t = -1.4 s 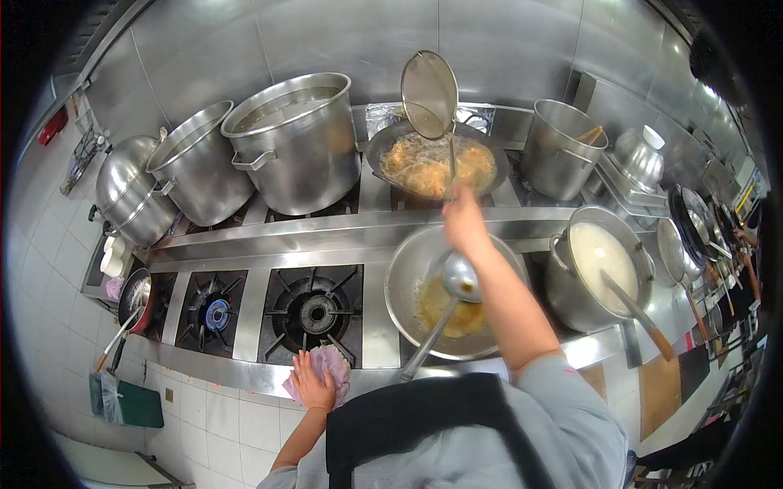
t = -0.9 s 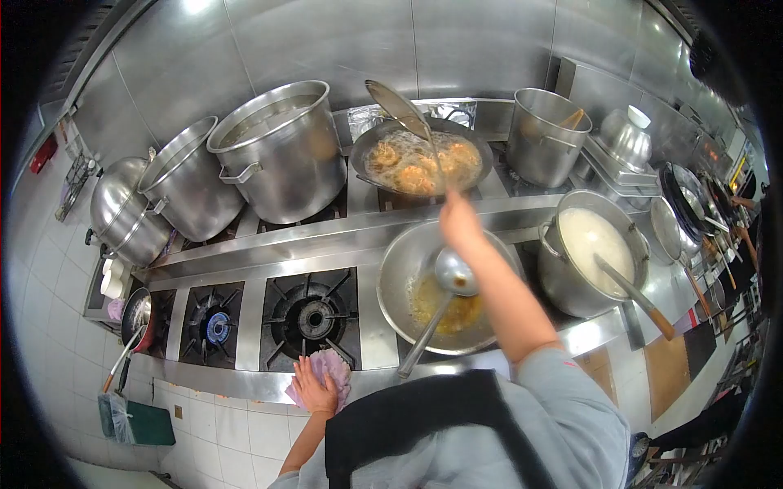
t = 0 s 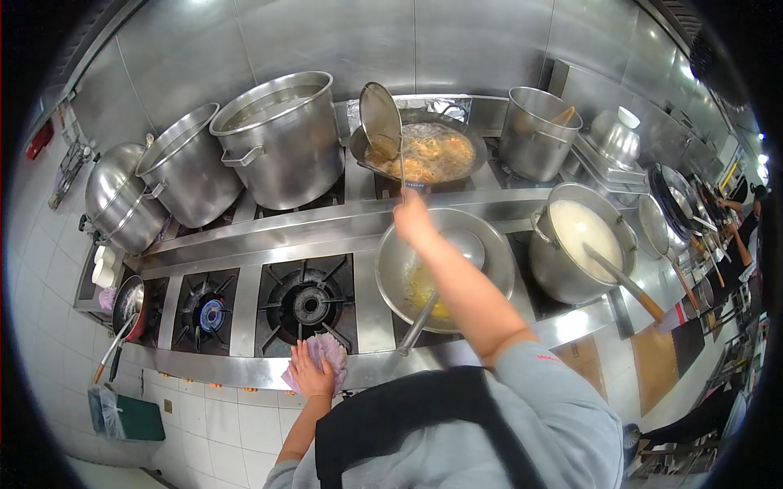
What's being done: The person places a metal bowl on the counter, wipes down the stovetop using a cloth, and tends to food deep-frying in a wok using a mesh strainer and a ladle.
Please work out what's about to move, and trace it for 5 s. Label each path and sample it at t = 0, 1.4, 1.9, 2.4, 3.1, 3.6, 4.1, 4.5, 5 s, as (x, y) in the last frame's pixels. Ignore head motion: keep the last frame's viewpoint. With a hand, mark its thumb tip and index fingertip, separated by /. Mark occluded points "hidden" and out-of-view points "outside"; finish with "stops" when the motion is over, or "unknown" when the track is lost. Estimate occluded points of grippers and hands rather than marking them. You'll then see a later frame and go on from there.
mesh strainer: (380, 122) (407, 111) (410, 124) (426, 143) (446, 113) (426, 127) stops
left hand: (322, 356)/(304, 339) (322, 356)/(303, 339) (322, 355)/(302, 338) (346, 358)/(325, 336) (336, 350)/(325, 332) unknown
right hand: (399, 203)/(403, 187) (416, 184)/(419, 175) (421, 188)/(418, 181) (462, 211)/(457, 199) (481, 204)/(473, 188) (468, 211)/(461, 197) (473, 208)/(466, 195) (470, 211)/(463, 196) (470, 213)/(463, 196)

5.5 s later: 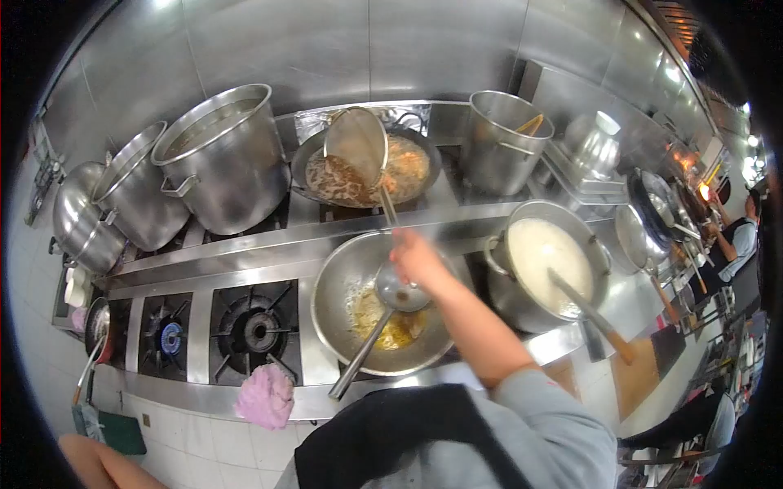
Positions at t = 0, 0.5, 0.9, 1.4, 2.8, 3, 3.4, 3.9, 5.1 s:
mesh strainer: (356, 148) (363, 150) (372, 147) (361, 146) (352, 126) (338, 134) (330, 159) (360, 148) (399, 149)
right hand: (396, 252)/(394, 231) (401, 249)/(399, 228) (403, 250)/(398, 229) (404, 248)/(400, 228) (390, 203)/(389, 187) (376, 211)/(374, 197) (384, 231)/(379, 217) (431, 246)/(421, 225) (420, 229)/(419, 214)

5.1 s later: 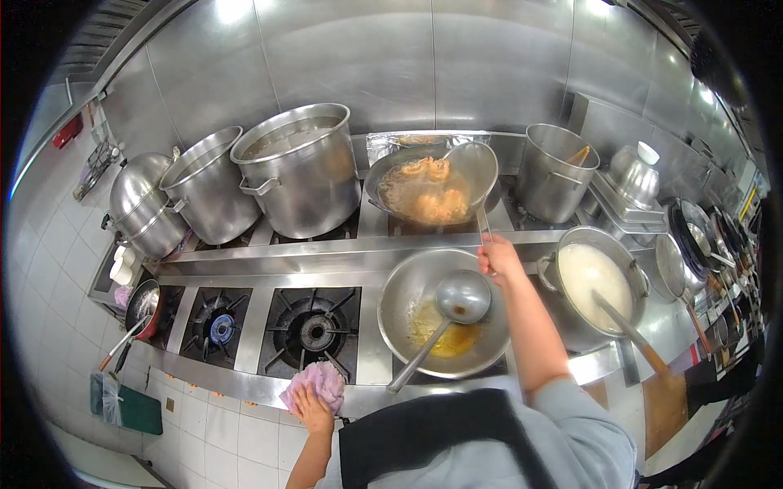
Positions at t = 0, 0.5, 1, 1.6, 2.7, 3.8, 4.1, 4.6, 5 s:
mesh strainer: (469, 174) (458, 170) (464, 161) (480, 143) (440, 159) (486, 142) (482, 156) (459, 167) (439, 162)
right hand: (484, 245)/(483, 232) (480, 251)/(479, 236) (491, 257)/(489, 240) (506, 243)/(509, 224) (462, 223)/(460, 214) (507, 233)/(509, 216) (509, 243)/(509, 228) (476, 229)/(473, 221) (470, 222)/(468, 212)

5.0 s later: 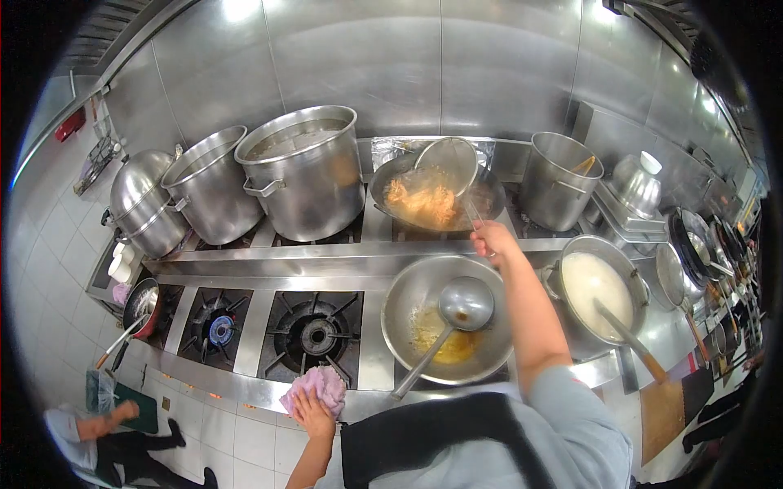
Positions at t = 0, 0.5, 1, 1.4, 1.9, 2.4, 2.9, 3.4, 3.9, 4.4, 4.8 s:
mesh strainer: (447, 169) (455, 174) (488, 154) (460, 161) (416, 182) (424, 180) (440, 172) (433, 189) (440, 191) (466, 168) (477, 161)
left hand: (322, 401)/(312, 386) (321, 400)/(312, 386) (321, 400)/(311, 386) (321, 399)/(311, 385) (321, 400)/(312, 386) (322, 400)/(312, 386) (321, 400)/(312, 386) (356, 382)/(362, 382) (395, 377)/(415, 384) (429, 365)/(450, 375) (447, 371)/(454, 373)
right hand: (476, 230)/(474, 219) (492, 240)/(489, 229) (508, 249)/(508, 231) (503, 262)/(498, 244) (480, 278)/(475, 261) (486, 272)/(484, 254) (487, 255)/(483, 237) (477, 256)/(474, 244) (495, 273)/(487, 259) (513, 276)/(505, 260) (511, 269)/(502, 260)

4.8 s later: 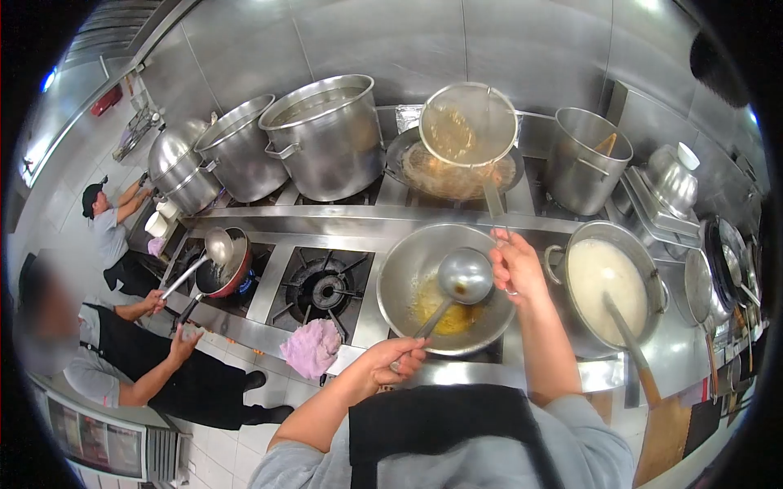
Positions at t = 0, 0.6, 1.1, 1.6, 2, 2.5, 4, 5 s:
mesh strainer: (469, 126) (474, 137) (442, 274) (441, 259) (496, 225) (452, 243) (437, 170) (439, 178)
long steel ladle: (464, 280) (452, 275) (428, 305) (421, 293) (439, 281) (436, 274) stops
pink cloth: (311, 348) (311, 348) (311, 348) (311, 348) (311, 348) (311, 346) (365, 349) (365, 349)
left hand: (421, 337)/(430, 341) (395, 366)/(401, 359) (349, 387)/(353, 369) (354, 386)/(359, 369) (389, 352)/(404, 353) (335, 338)/(318, 330) (375, 370)/(360, 351) (369, 370)/(361, 351)
right hand: (499, 241)/(493, 230) (506, 270)/(497, 263) (499, 416)/(504, 391) (506, 404)/(506, 380) (541, 380)/(535, 367) (527, 383)/(524, 383) (520, 271)/(517, 246) (523, 285)/(521, 256)

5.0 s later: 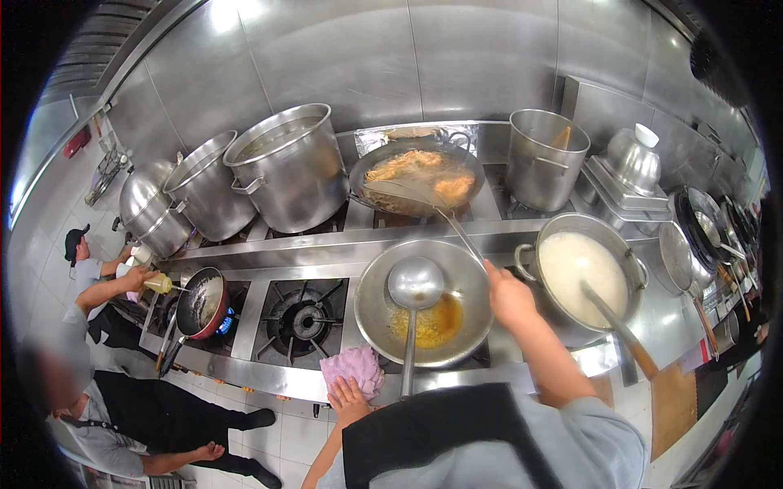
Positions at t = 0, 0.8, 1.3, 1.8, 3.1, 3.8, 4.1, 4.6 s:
mesh strainer: (401, 196) (399, 190) (395, 180) (403, 168) (394, 175) (403, 167) (436, 141) (433, 142)
left hand: (360, 393)/(349, 375) (366, 395)/(348, 374) (359, 390)/(349, 373) (359, 390)/(350, 374) (361, 389)/(350, 372) (360, 389)/(349, 372) (359, 389)/(349, 372) (388, 353)/(408, 369)
right hand: (497, 287)/(491, 260) (481, 263)/(474, 236) (477, 252)/(471, 227) (477, 234)/(472, 215) (458, 232)/(452, 220) (471, 241)/(464, 230) (494, 245)/(490, 225) (499, 262)/(494, 240)

